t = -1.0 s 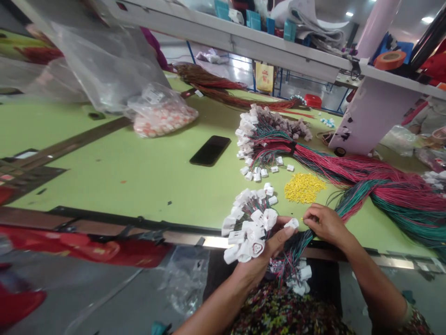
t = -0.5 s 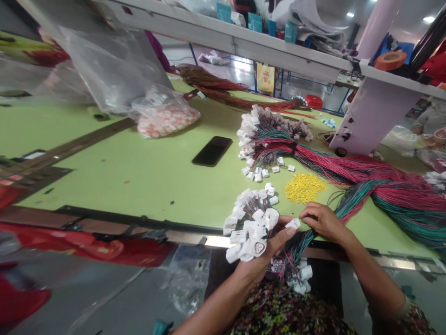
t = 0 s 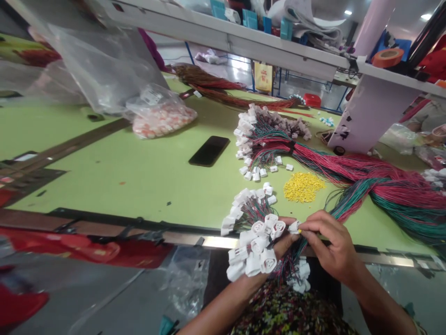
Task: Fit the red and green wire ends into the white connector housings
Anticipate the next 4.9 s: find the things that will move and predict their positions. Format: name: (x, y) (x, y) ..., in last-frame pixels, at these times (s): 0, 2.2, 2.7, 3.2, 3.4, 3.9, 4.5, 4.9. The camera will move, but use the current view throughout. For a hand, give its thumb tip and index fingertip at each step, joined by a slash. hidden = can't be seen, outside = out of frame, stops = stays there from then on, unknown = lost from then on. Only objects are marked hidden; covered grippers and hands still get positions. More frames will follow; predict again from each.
bunch of red and green wires with white connectors: (258, 249) (265, 251) (282, 263) (269, 255) (265, 253) (262, 252) (256, 247) (256, 247)
left hand: (294, 233)/(293, 227) (301, 236)/(301, 227) (301, 239)/(298, 249) unknown
right hand: (305, 232)/(297, 231) (320, 286)/(317, 283) (307, 246)/(306, 231) (318, 223)/(314, 223) (314, 210)/(311, 211) (310, 204)/(309, 208) (309, 209)/(304, 213) (307, 211)/(303, 215)

